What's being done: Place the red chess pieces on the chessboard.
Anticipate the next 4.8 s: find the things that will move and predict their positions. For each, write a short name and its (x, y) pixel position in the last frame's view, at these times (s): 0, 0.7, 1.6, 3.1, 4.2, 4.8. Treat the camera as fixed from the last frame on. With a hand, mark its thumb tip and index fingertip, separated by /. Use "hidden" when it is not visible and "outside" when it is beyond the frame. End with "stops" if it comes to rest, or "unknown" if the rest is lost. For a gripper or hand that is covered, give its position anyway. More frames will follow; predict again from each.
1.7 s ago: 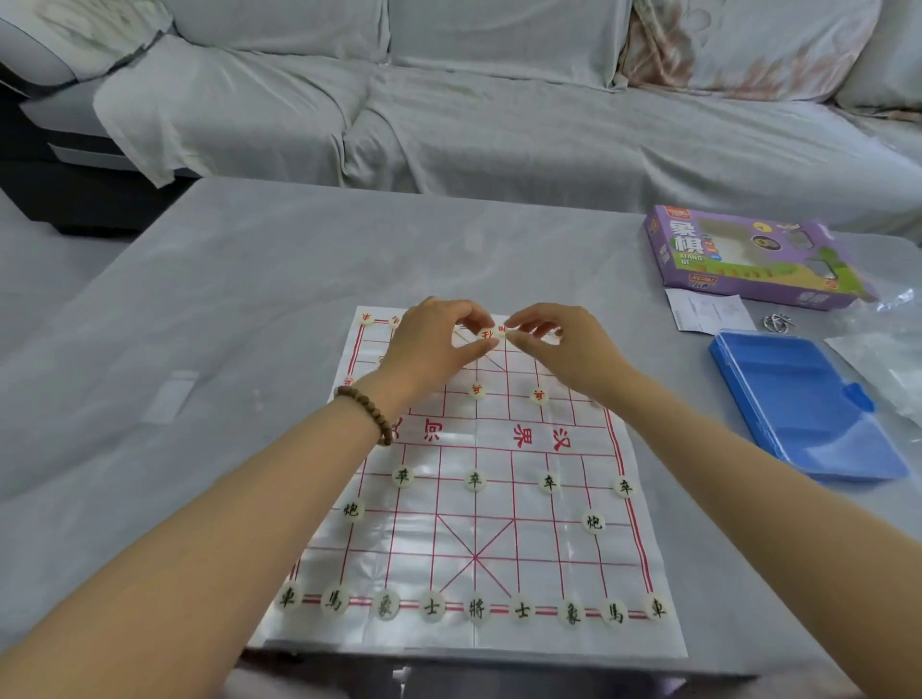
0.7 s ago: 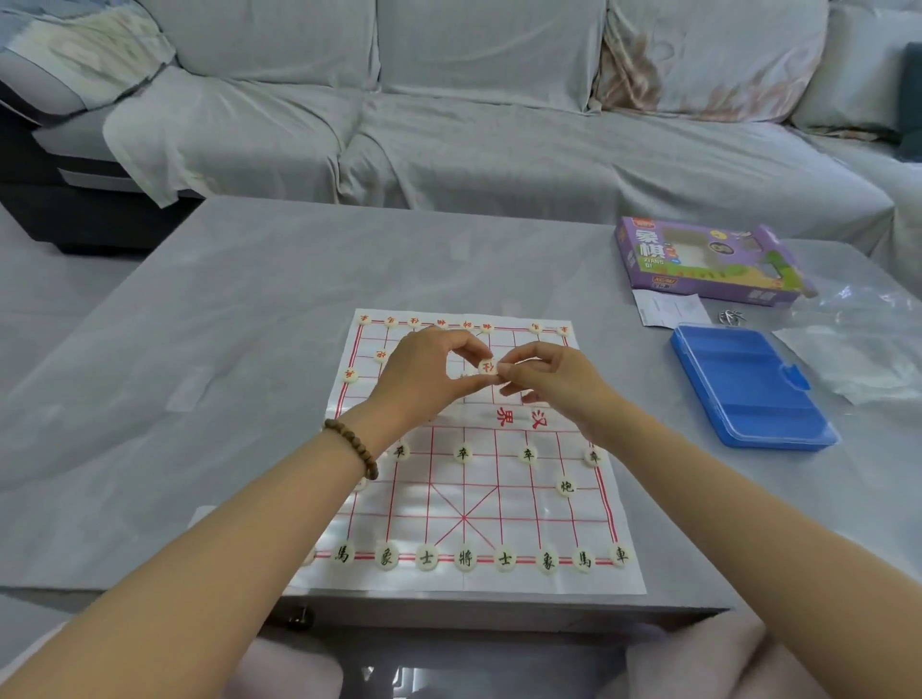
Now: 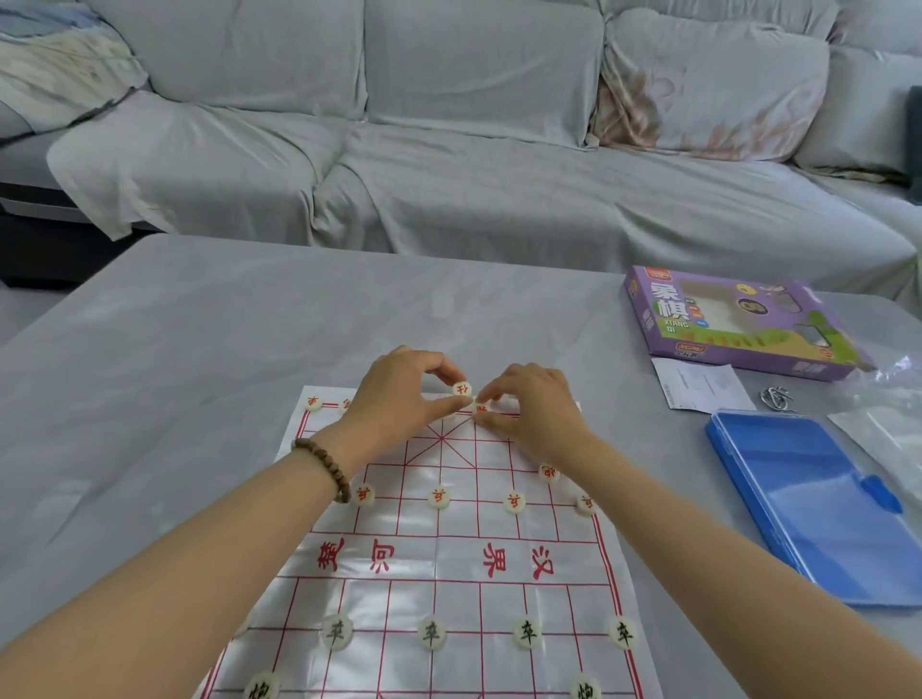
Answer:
red advisor chess piece: (462, 389) (477, 412) hidden hidden (472, 390) (472, 390)
red elephant chess piece: (480, 409) (507, 413) hidden hidden (499, 391) (499, 391)
left hand: (473, 393)/(468, 378) (494, 409)/(487, 390) (369, 407)/(367, 365) (389, 401)/(387, 383) (378, 381)/(371, 385) (368, 371)/(351, 365)
right hand: (471, 405)/(475, 392) (498, 410)/(498, 395) (383, 399)/(387, 374) (401, 405)/(407, 388) (473, 393)/(480, 397) (469, 377)/(473, 384)

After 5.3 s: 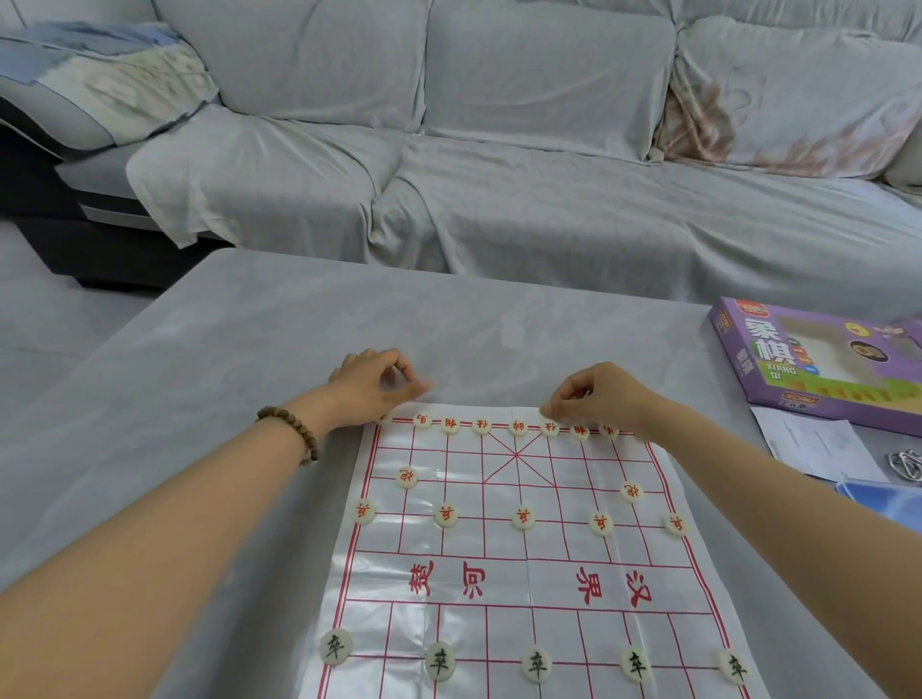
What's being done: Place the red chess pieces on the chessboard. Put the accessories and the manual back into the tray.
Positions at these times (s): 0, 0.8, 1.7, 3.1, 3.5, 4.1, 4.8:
blue plastic case with clear lid: (886, 502) (886, 502) (886, 502) (813, 580) (825, 601) (872, 626) outside
left hand: (431, 384)/(413, 383) (392, 433)/(397, 391) (343, 451)/(328, 427) outside/(865, 551) outside/(874, 564) outside outside/(785, 495)
right hand: (541, 411)/(548, 416) (414, 416)/(415, 400) (616, 463)/(616, 449) outside outside outside outside

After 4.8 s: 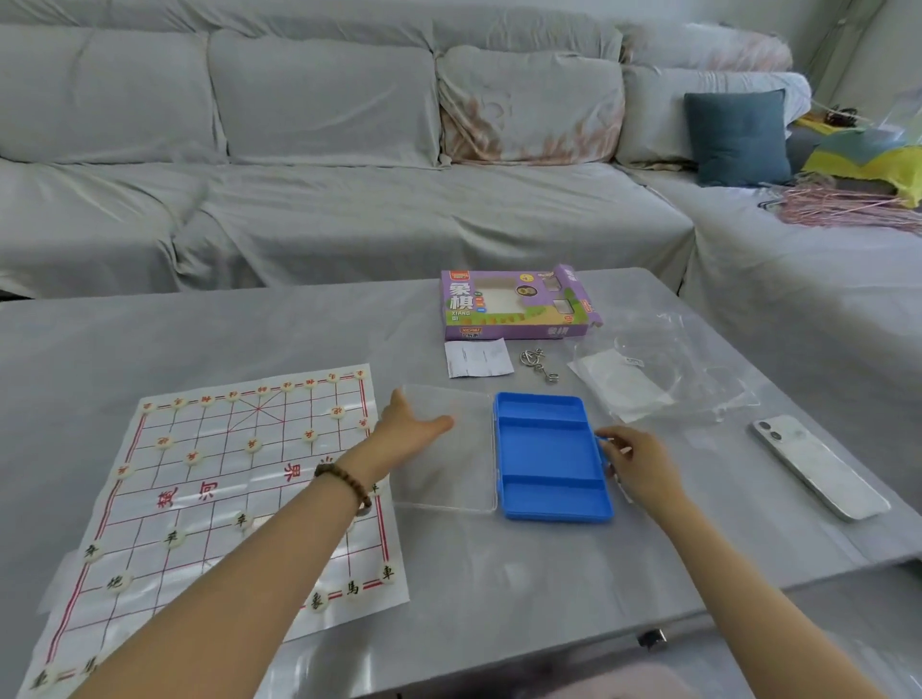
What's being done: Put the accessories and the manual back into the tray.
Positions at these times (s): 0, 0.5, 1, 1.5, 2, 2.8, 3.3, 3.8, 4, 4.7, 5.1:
white paper manual: (478, 357) (480, 357) (500, 336) (548, 447) stops
metal wire puzzle: (530, 359) (530, 359) (530, 359) (530, 359) (530, 359) (512, 371) (529, 464) (522, 509) stops
metal ring puzzle: (550, 378) (550, 378) (550, 378) (550, 378) (556, 376) (538, 369) (561, 474) (571, 502) stops
small metal puzzle piece: (540, 369) (540, 369) (540, 369) (540, 369) (540, 369) (540, 369) (540, 369) (540, 369) (509, 374) (543, 435) (558, 512)
left hand: (453, 411)/(410, 387) (463, 346)/(449, 356) (471, 337)/(459, 345) (519, 427)/(518, 411) (519, 368)/(513, 346) (523, 372)/(524, 367) (545, 469)/(540, 453) (483, 382)/(468, 367) (475, 394)/(457, 379) (448, 370)/(438, 367) (414, 364)/(427, 365)
right hand: (606, 442)/(594, 437) (520, 361)/(526, 356) (519, 344)/(514, 337) (573, 436)/(588, 439) (550, 373)/(550, 361) (538, 370)/(535, 363) (563, 483)/(563, 473) (529, 375)/(529, 362) (513, 374)/(513, 373) (543, 430)/(545, 436) (590, 440)/(589, 428)

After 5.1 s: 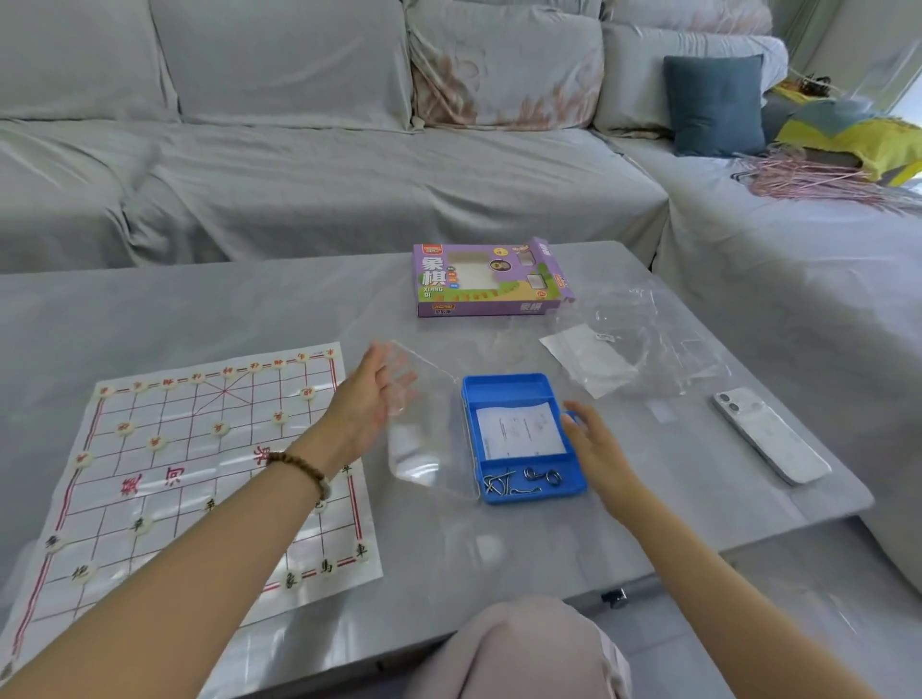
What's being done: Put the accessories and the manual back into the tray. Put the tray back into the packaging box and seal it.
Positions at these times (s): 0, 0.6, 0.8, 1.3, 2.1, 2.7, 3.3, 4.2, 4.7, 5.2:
blue plastic case with clear lid: (521, 437) (509, 444) (505, 443) (516, 416) (679, 369) (635, 377) (536, 369) (495, 392) (548, 343) (627, 367)
white paper manual: (520, 431) (514, 440) (505, 438) (515, 414) (683, 364) (634, 371) (534, 366) (492, 391) (548, 340) (625, 361)
metal wire puzzle: (498, 484) (485, 493) (474, 491) (476, 463) (629, 393) (601, 429) (521, 429) (480, 442) (510, 383) (590, 399)
metal ring puzzle: (543, 476) (525, 486) (521, 484) (532, 480) (689, 419) (668, 430) (557, 418) (504, 438) (539, 389) (617, 405)
small metal puzzle piece: (527, 486) (505, 498) (498, 496) (504, 475) hidden hidden hidden hidden hidden hidden
clear plastic packaging tray: (648, 343) (648, 343) (648, 343) (648, 343) (626, 341) (533, 400) (507, 417) (507, 420) (548, 372) (626, 388)
left hand: (382, 344)/(397, 344) (505, 449)/(488, 401) (494, 431)/(463, 396) (486, 379)/(470, 352) (584, 350)/(567, 369) (460, 354)/(457, 370) (450, 398)/(395, 379) (468, 391)/(413, 355) (476, 297)/(457, 286) (517, 308)/(497, 285)
right hand: (559, 416)/(558, 404) (559, 434)/(548, 431) (542, 435)/(542, 433) (552, 407)/(545, 405) (723, 359)/(711, 356) (672, 354)/(660, 357) (563, 335)/(561, 340) (507, 375)/(534, 368) (573, 330)/(579, 328) (650, 352)/(650, 349)

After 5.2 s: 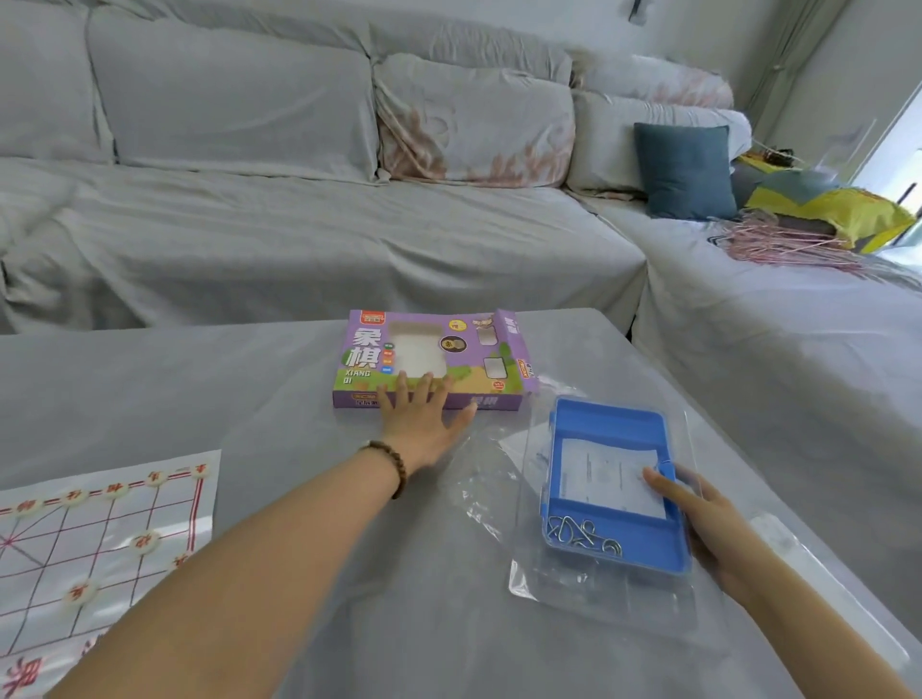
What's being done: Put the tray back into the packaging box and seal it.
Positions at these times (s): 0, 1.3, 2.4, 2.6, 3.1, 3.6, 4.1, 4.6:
blue plastic case with clear lid: (614, 484) (561, 613) (492, 616) (509, 593) (526, 586) (486, 635) (507, 606) (490, 590)
white paper manual: (611, 478) (552, 605) (485, 610) (502, 586) (519, 579) (477, 625) (500, 598) (483, 583)
metal wire puzzle: (566, 530) outside outside (546, 688) (532, 692) outside outside (494, 688)
metal ring puzzle: (602, 542) outside (546, 687) (563, 641) (562, 647) outside (539, 669) (515, 649)
clear plastic packaging tray: (612, 512) (589, 692) (513, 673) (533, 654) (550, 647) outside (526, 664) (510, 646)
purple chess packaging box: (429, 359) (355, 437) (360, 434) (360, 434) (357, 435) (365, 438) (363, 432) (354, 430)
left hand: (469, 403)/(446, 369) (352, 483)/(387, 478) (358, 476)/(373, 454) (364, 496)/(372, 456) (364, 518)/(367, 457) (357, 477)/(369, 438) (360, 492)/(368, 444) (351, 475)/(366, 440)
right hand: (645, 475)/(643, 464) (593, 585)/(596, 499) (510, 565)/(486, 503) (522, 549)/(502, 493) (543, 552)/(538, 488) (500, 580)/(492, 515) (526, 565)/(510, 512) (507, 550)/(503, 508)

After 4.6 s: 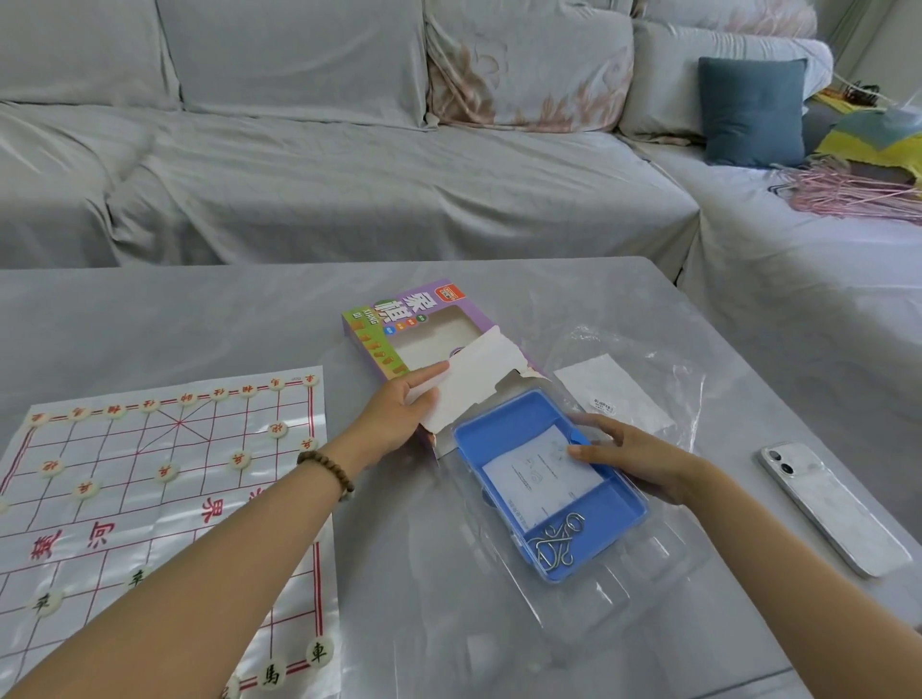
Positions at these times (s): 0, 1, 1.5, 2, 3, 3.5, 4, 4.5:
blue plastic case with clear lid: (549, 483) (526, 461) (511, 433) (518, 424) hidden hidden hidden hidden
white paper manual: (543, 477) (521, 454) (504, 421) hidden hidden hidden hidden hidden
metal wire puzzle: (552, 552) (527, 525) (502, 479) hidden hidden hidden hidden hidden
metal ring puzzle: (569, 526) (545, 503) (528, 469) hidden hidden hidden hidden hidden
clear plastic packaging tray: (571, 516) (552, 497) (528, 474) (535, 441) (515, 307) hidden hidden hidden
purple chess packaging box: (435, 352) (436, 346) (450, 345) (520, 398) (493, 420) (469, 419) (469, 422) (498, 382)
left hand: (438, 385)/(448, 359) (447, 376)/(432, 359) (454, 362)/(451, 356) (483, 365)/(495, 368) (394, 243)/(418, 213) (396, 245)/(403, 258) (403, 260)/(390, 268) (428, 272)/(443, 294)
right hand: (566, 451)/(560, 422) (550, 411)/(561, 391) (565, 448)/(577, 392) (563, 462)/(598, 378) (647, 284)/(595, 267) (600, 271)/(582, 281) (581, 290)/(581, 292) (625, 298)/(598, 335)

